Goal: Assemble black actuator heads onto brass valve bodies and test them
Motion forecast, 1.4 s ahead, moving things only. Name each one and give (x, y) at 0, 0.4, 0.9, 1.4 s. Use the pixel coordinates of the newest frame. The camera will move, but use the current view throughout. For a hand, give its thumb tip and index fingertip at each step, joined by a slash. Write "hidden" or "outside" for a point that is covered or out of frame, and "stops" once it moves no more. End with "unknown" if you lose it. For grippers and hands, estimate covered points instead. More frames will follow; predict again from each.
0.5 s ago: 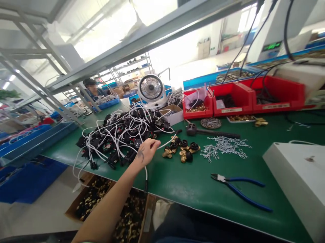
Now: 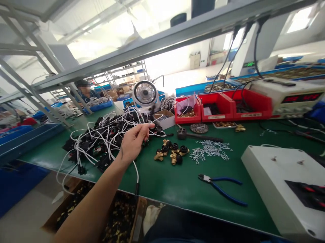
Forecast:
left hand: (149, 125)/(153, 128) (215, 204)/(218, 192) (220, 216)/(221, 216) (213, 211)/(213, 224)

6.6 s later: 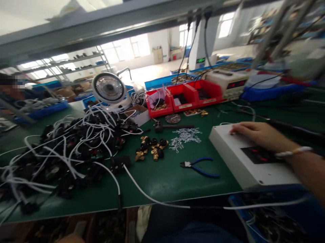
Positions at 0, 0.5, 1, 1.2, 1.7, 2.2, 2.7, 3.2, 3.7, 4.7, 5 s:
black actuator head with white cable: (120, 163) (120, 162) (123, 177) (150, 188) (185, 201) (186, 212) (181, 195) (147, 173) stops
brass valve body with black collar: (157, 154) (157, 154) (157, 154) (157, 154) (157, 154) (157, 154) (157, 154) (157, 154) (169, 168) (181, 199) (180, 206)

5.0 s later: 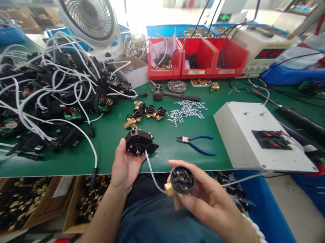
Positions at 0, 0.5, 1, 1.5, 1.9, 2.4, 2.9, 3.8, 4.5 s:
black actuator head with white cable: (140, 142) (148, 149) (164, 163) (172, 151) (180, 157) (191, 164) (161, 141) (161, 142) (170, 143)
brass valve body with black collar: (180, 182) (176, 184) (174, 190) (178, 177) (188, 190) (199, 197) (167, 157) (167, 158) (175, 159)
small metal retaining clip: hidden hidden hidden hidden hidden hidden (182, 117) (182, 120) (171, 147)
right hand: (177, 192)/(169, 162) (175, 209)/(172, 169) (178, 193)/(166, 171) (184, 175)/(175, 158) (216, 161)/(189, 137) (220, 148)/(188, 152) (182, 117)/(185, 117) (183, 122)/(184, 120) (181, 142)/(175, 147)

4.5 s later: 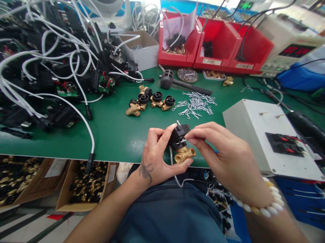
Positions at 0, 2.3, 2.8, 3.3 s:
blue-handled cutting pliers: hidden hidden (213, 146) outside

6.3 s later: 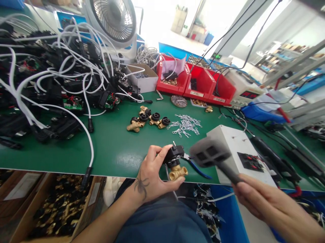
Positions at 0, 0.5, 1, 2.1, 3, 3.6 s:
black actuator head with white cable: (174, 155) (176, 156) (175, 156) (181, 153) (175, 151) (175, 153)
black rubber mallet: (217, 158) hidden hidden (170, 170) (308, 144) (240, 149)
left hand: (180, 175)/(173, 145) (181, 176)/(174, 147) (181, 177)/(174, 147) (181, 180)/(178, 156) (178, 172)/(172, 158) (177, 174)/(172, 161)

